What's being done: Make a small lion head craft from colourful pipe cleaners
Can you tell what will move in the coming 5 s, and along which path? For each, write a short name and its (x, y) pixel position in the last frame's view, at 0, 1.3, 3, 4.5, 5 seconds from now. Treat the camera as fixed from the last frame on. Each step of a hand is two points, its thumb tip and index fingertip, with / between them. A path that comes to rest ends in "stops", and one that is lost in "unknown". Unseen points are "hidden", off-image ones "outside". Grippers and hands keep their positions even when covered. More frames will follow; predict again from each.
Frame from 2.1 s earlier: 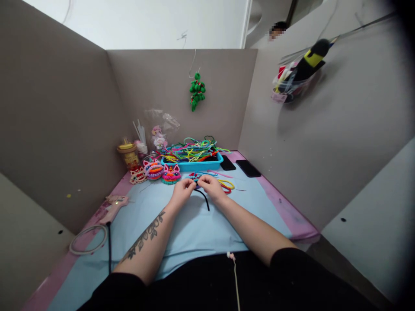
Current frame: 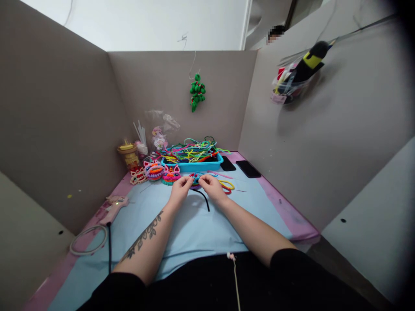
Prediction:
small black and blue coiled pipe cleaner eye: (196, 181) (195, 183) (212, 176) (195, 183) (201, 180)
left hand: (203, 182)/(203, 184) (201, 184)/(202, 188) (185, 175)/(188, 178) (202, 186)/(201, 189) (173, 171)/(174, 174)
right hand: (209, 182)/(210, 185) (207, 186)/(207, 189) (221, 175)/(221, 178) (207, 185)/(207, 187) (211, 183)/(211, 185)

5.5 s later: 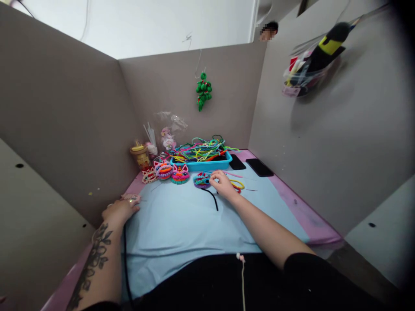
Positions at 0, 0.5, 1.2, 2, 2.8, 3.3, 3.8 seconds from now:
pink hot glue gun: (132, 193) (135, 182) (195, 179) (205, 186) stops
small black and blue coiled pipe cleaner eye: (210, 179) (211, 178) (220, 171) (228, 179) (227, 179) (227, 178) (225, 174)
right hand: (221, 182)/(222, 185) (222, 182)/(222, 185) (231, 175)/(230, 177) (233, 181)/(233, 185) (234, 183)/(233, 185) (235, 181)/(234, 183) (234, 177)/(233, 181)

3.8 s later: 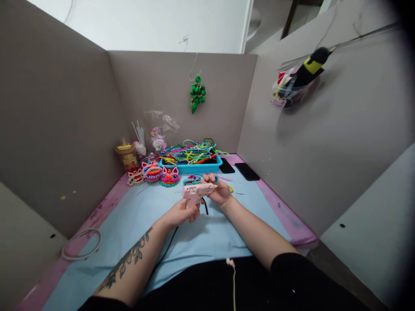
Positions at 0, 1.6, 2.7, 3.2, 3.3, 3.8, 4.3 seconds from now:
pink hot glue gun: (197, 193) (114, 209) stops
small black and blue coiled pipe cleaner eye: (216, 178) (196, 187) hidden (210, 169) (207, 172) (206, 175) (201, 179)
left hand: (210, 208)/(212, 208) (180, 188)/(181, 186) (209, 177)/(214, 172) (191, 181)/(191, 177) (190, 184)/(188, 180) (196, 187)/(192, 181) (204, 188)/(202, 181)
right hand: (225, 182)/(224, 185) (210, 187)/(212, 186) (231, 170)/(233, 171) (221, 173)/(223, 174) (217, 176)/(219, 176) (217, 178)/(219, 177) (213, 181)/(214, 183)

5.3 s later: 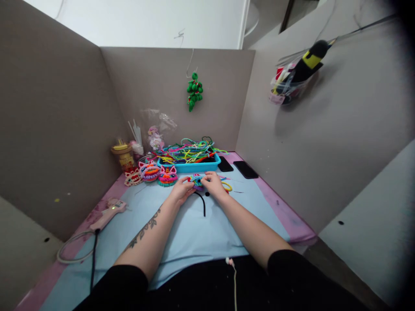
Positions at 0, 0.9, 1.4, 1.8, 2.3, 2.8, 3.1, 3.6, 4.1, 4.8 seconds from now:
teal and purple pipe cleaner lion head: (197, 182) (194, 182) (193, 182) (193, 176) stops
small black and blue coiled pipe cleaner eye: (198, 181) hidden hidden (190, 175) (191, 177) (192, 178) (192, 178) (192, 178) (193, 177) hidden
left hand: (204, 187)/(200, 179) (202, 186)/(198, 180) (203, 185)/(197, 180) (198, 181)/(196, 175) (195, 181)/(196, 172) (196, 182)/(197, 171) (196, 181)/(196, 172) stops
right hand: (212, 182)/(211, 185) (210, 186)/(204, 183) (209, 188)/(201, 185) (220, 176)/(217, 171) (208, 186)/(206, 179) (206, 186)/(204, 182) (206, 187)/(204, 183) (207, 185)/(205, 177) (206, 185)/(204, 178) (204, 188)/(200, 179)

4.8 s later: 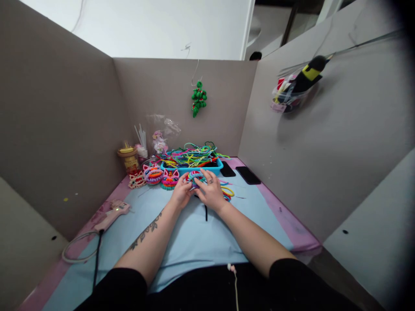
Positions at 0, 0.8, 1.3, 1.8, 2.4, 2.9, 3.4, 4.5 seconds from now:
blue pipe cleaner: hidden hidden hidden hidden hidden (216, 190) (216, 192) (202, 185)
left hand: (203, 185)/(198, 176) (196, 183)/(197, 176) (199, 184)/(199, 178) (200, 183)/(199, 181) (192, 177)/(200, 180) (189, 179)/(185, 172) (201, 192)/(203, 192) (208, 191)/(209, 188)
right hand: (207, 192)/(203, 183) (217, 183)/(218, 176) (216, 187)/(216, 182) unknown

